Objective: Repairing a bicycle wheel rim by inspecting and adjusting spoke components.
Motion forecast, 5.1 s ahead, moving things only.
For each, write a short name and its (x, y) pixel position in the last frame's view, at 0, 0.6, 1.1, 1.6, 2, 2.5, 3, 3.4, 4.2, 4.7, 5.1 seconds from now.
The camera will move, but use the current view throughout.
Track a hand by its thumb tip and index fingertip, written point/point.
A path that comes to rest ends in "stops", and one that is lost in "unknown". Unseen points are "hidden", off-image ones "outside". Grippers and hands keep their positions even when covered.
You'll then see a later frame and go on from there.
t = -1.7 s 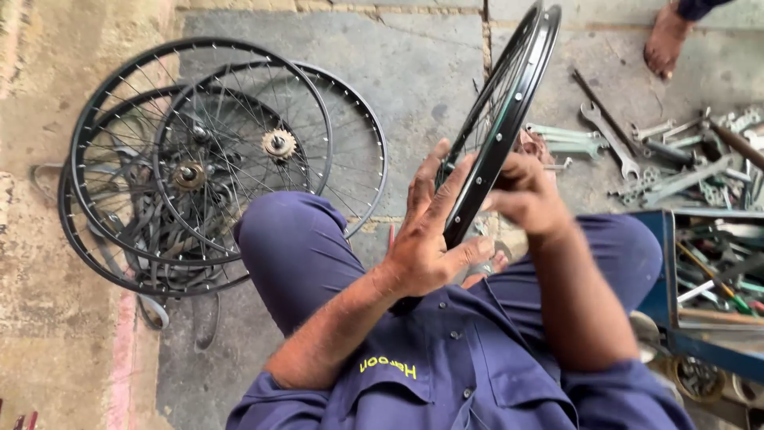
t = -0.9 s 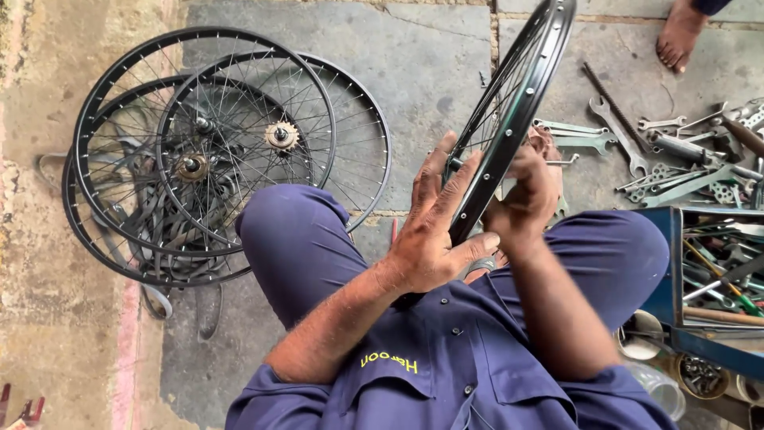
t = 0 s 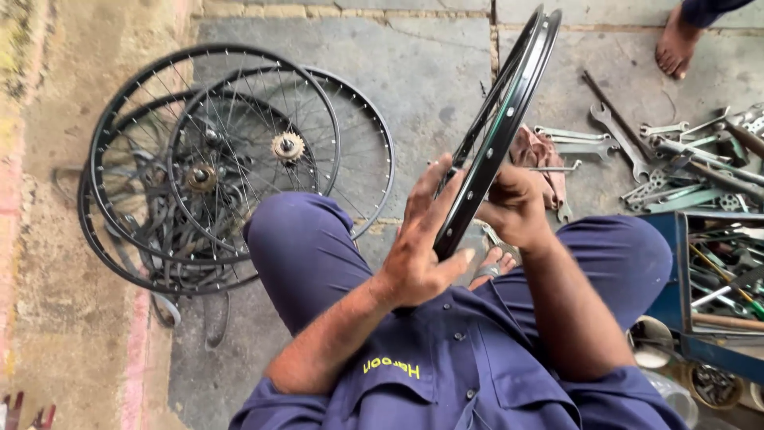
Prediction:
small metal spoke key: hidden hidden hidden hidden (466, 170) (494, 170) (526, 169) hidden hidden hidden hidden
left hand: (467, 253)/(459, 172) (459, 263)/(453, 190) (460, 263)/(452, 189) (460, 156)/(489, 154) (453, 172)/(478, 163) (466, 257)/(462, 176) (479, 239)/(482, 155) (466, 233)/(457, 145) (463, 240)/(437, 145) stops
right hand: (471, 200)/(473, 175) (477, 194)/(484, 178) (482, 179)/(478, 153) (471, 198)/(485, 154) (462, 169)/(491, 173) (496, 161)/(501, 154) (537, 168)/(547, 154) (479, 183)/(477, 175) (483, 177)/(466, 165) (460, 209)/(447, 179) (473, 207)/(476, 181)

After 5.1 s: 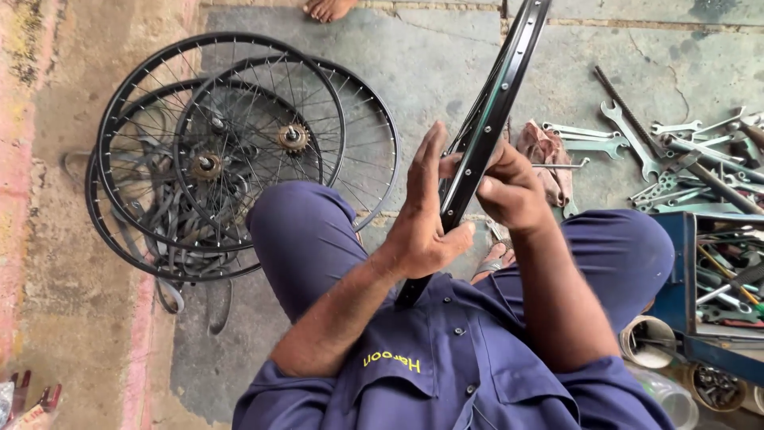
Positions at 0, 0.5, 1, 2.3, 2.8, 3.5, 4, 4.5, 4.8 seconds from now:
black spoked bicycle wheel: (480, 141) (479, 141) (482, 142) (481, 140) (483, 146) (480, 146) (497, 131) (478, 136) (479, 145)
left hand: (465, 229)/(431, 134) (463, 229)/(430, 135) (465, 231)/(435, 134) (463, 233)/(440, 136) (466, 237)/(442, 140) (463, 237)/(433, 140) (463, 252)/(454, 171) (459, 236)/(445, 145) (460, 239)/(438, 147)
right hand: (470, 193)/(474, 168) (471, 193)/(451, 162) (487, 184)/(479, 170) (488, 171)/(486, 164) (509, 145)/(494, 130) (466, 153)/(492, 127) (512, 126)/(516, 115) (473, 168)/(476, 154) (500, 155)/(472, 155)

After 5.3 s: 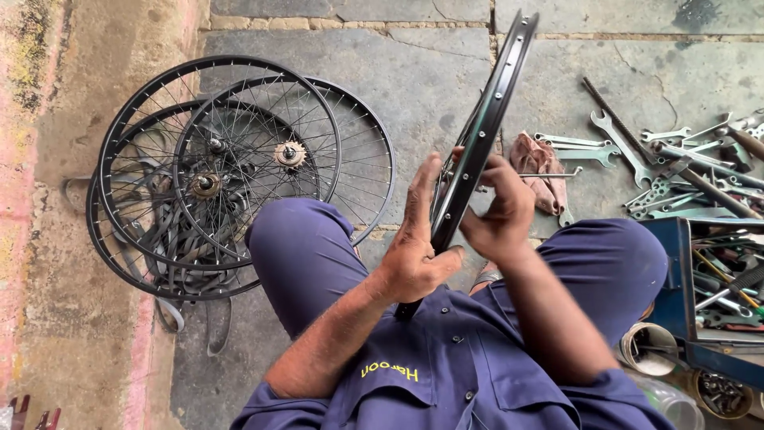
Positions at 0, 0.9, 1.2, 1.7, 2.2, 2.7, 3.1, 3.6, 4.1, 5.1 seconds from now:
black spoked bicycle wheel: (472, 160) (478, 153) (484, 155) (485, 146) (481, 148) (482, 148) (485, 149) (489, 146) (492, 148) (488, 155)
left hand: (454, 254)/(431, 160) (459, 253)/(444, 164) (457, 259)/(457, 179) (458, 259)/(453, 185) (455, 255)/(447, 181) (460, 256)/(449, 182) (460, 254)/(454, 182) (465, 257)/(456, 183) (473, 260)/(460, 184) (470, 261)/(457, 186)
right hand: (464, 184)/(478, 185) (454, 168)/(481, 178) (491, 196)/(488, 181) (461, 192)/(466, 168) (474, 212)/(460, 192) (454, 183)/(477, 184) (488, 189)/(468, 169) (465, 193)/(486, 187) (480, 218)/(472, 183) (464, 210)/(466, 177)

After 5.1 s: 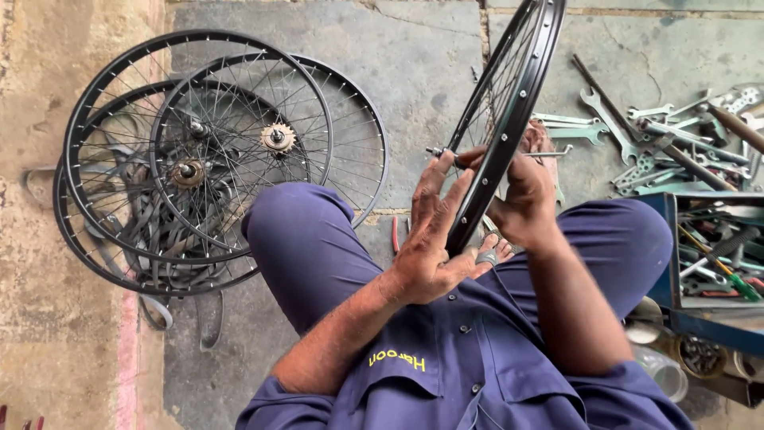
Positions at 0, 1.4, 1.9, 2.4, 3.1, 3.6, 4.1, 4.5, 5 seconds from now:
black spoked bicycle wheel: (494, 141) (499, 141) (500, 140) (504, 136) (496, 149) (489, 160) (500, 166) (500, 160) (494, 162)
left hand: (477, 250)/(466, 174) (475, 255)/(472, 172) (475, 252)/(468, 172) (469, 266)/(466, 194) (472, 173)/(485, 141) (468, 160)/(490, 163) (473, 173)/(497, 165) (474, 167)/(494, 160) (468, 175)/(494, 165)
right hand: (471, 198)/(471, 164) (476, 182)/(501, 181) (478, 201)/(471, 171) (503, 173)/(489, 164) (499, 176)/(512, 142) (475, 184)/(492, 151) (484, 182)/(506, 168) (479, 177)/(501, 165) (482, 178)/(508, 181)

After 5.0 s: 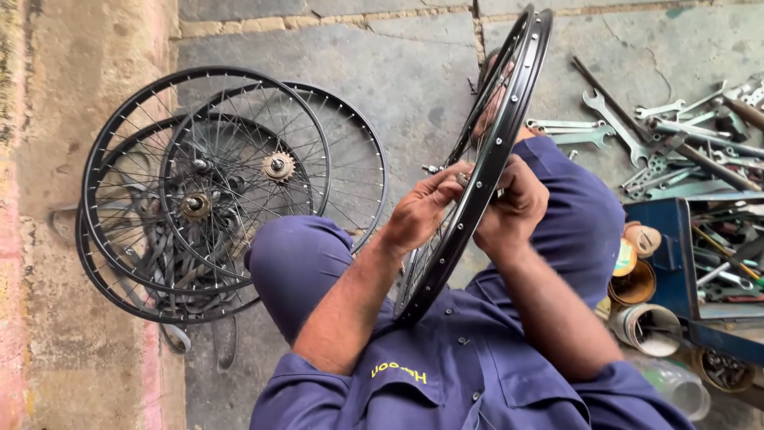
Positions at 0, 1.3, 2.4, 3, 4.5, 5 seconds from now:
black spoked bicycle wheel: (477, 167) (477, 172) (481, 165) (480, 168) (461, 151) (469, 156)
left hand: (452, 182)/(478, 170) (454, 184)/(476, 169) (441, 171)/(483, 173) (460, 178)/(487, 172) (464, 225)/(427, 141) (472, 227)/(425, 142)
right hand: (467, 184)/(493, 184) (468, 191)/(478, 160) (445, 192)/(471, 173) (469, 207)/(462, 166) (474, 178)/(476, 166) (450, 180)/(474, 162)

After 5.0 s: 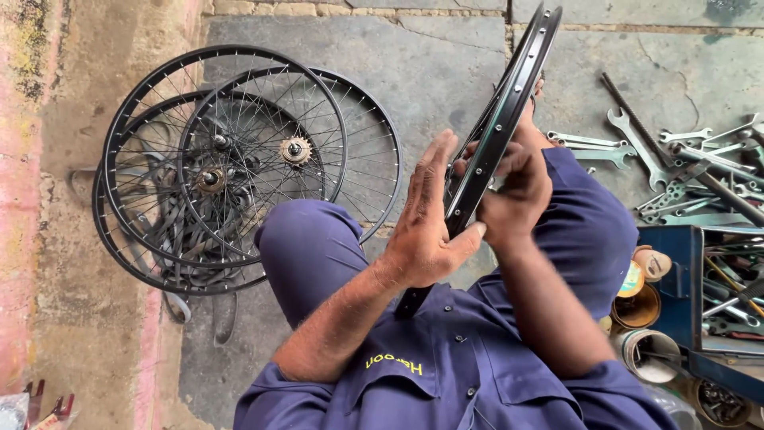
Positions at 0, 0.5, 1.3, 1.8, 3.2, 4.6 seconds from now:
small metal spoke key: hidden hidden (470, 165) hidden hidden (472, 185)
left hand: (477, 228)/(443, 138) (490, 226)/(441, 135) (494, 229)/(447, 140) (493, 230)/(451, 143) (499, 236)/(459, 146) (460, 189)/(484, 177)
right hand: (462, 180)/(489, 164) (469, 168)/(475, 154) (464, 173)/(481, 153) (462, 164)/(497, 177) (478, 188)/(502, 180) (459, 189)/(489, 181)

